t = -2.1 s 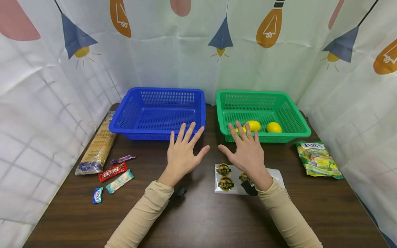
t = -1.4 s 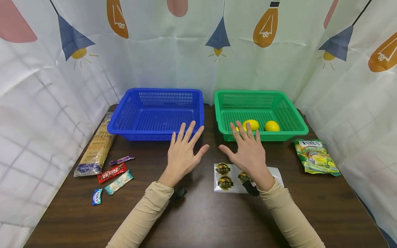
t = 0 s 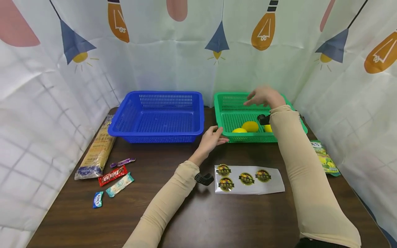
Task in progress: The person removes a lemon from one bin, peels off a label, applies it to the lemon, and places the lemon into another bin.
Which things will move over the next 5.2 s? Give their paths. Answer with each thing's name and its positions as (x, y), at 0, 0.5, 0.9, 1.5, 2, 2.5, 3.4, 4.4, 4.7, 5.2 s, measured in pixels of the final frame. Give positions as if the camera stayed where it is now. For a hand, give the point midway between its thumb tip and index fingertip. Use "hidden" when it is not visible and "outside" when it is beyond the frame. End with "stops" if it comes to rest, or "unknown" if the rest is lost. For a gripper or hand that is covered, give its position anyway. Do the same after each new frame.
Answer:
yellow lemon: (250, 127) (250, 127) (249, 122) (247, 115) (235, 104) (222, 143) (207, 153) (210, 152) (208, 150) (206, 150)
round gold and black sticker: (223, 170) (223, 170) (223, 170) (223, 170) (223, 170) (223, 170) (223, 170) (223, 170) (222, 169) (224, 154)
left hand: (215, 127) (214, 128) (214, 128) (215, 128) (215, 130) (210, 140) (204, 150) (205, 148) (203, 146) (202, 146)
right hand: (241, 102) (243, 119) unknown

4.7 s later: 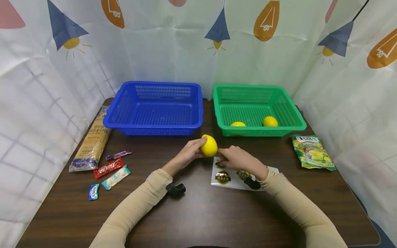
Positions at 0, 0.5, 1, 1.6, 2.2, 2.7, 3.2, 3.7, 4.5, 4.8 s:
yellow lemon: (208, 145) (207, 145) (210, 148) (210, 150) (211, 151) (214, 151) (213, 151) (212, 154) (214, 156) (213, 158)
round gold and black sticker: (220, 164) (223, 150) (214, 146) (217, 148) (216, 149) (215, 149) (213, 150) (212, 153) (214, 156) (214, 158)
left hand: (202, 140) (201, 140) (204, 142) (207, 146) (208, 148) (209, 147) (209, 145) (211, 152) (212, 156) (212, 158)
right hand: (215, 164) (219, 150) (207, 147) (207, 151) (210, 153) (212, 150) (214, 151) (212, 153) stops

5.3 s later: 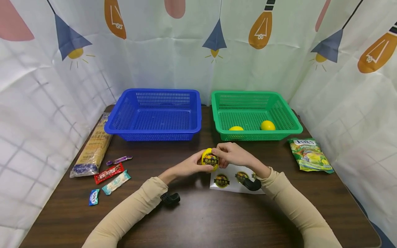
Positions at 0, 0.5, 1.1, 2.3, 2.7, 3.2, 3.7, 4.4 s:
yellow lemon: (210, 160) (194, 136) (183, 99) (161, 117) (162, 117) (158, 115) stops
round gold and black sticker: (210, 161) (193, 135) (182, 97) (165, 115) (165, 115) (159, 110) stops
left hand: (208, 162) (189, 134) (173, 97) (153, 114) (154, 113) (147, 98) (182, 111) (207, 157)
right hand: (209, 156) (203, 133) (190, 124) (187, 127) (187, 127) (194, 120) (207, 136) (216, 149)

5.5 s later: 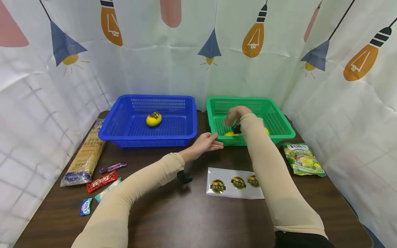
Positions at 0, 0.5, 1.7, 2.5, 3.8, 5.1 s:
yellow lemon: (231, 134) (229, 134) (217, 130) (205, 162) (207, 157) (208, 154)
round gold and black sticker: (218, 187) (218, 187) (218, 187) (218, 187) (216, 186) (210, 151)
left hand: (212, 137) (212, 138) (205, 137) (201, 160) (202, 154) (200, 148)
right hand: (218, 125) (221, 131) (209, 131) (208, 167) (213, 187) (207, 149)

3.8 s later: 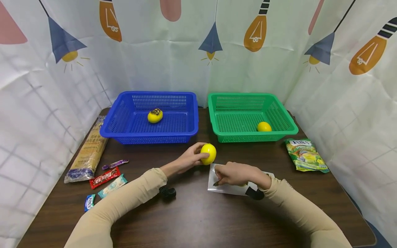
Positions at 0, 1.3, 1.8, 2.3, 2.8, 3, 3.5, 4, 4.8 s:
round gold and black sticker: (218, 183) (211, 148) (213, 151) (212, 155) (212, 154) (212, 154) (211, 150) (210, 151) (209, 152)
left hand: (203, 151) (201, 145) (202, 144) (207, 146) (206, 143) (205, 143) (206, 142) (207, 146) (209, 152)
right hand: (214, 184) (208, 145) (207, 148) (207, 149) (208, 146) (207, 144) (205, 146) stops

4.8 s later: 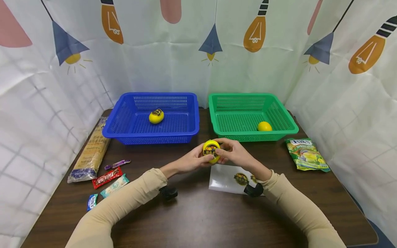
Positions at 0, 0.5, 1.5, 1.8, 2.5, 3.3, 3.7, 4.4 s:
yellow lemon: (211, 152) (213, 153) (211, 152) (211, 153) (200, 134) (177, 82) (169, 99) (171, 120)
round gold and black sticker: (210, 152) (212, 156) (212, 153) (213, 155) (201, 134) (178, 78) (172, 96) (176, 119)
left hand: (210, 152) (211, 153) (209, 150) (208, 150) (195, 129) (171, 76) (163, 94) (167, 116)
right hand: (207, 147) (205, 149) (206, 147) (207, 147) (209, 130) (187, 128) stops

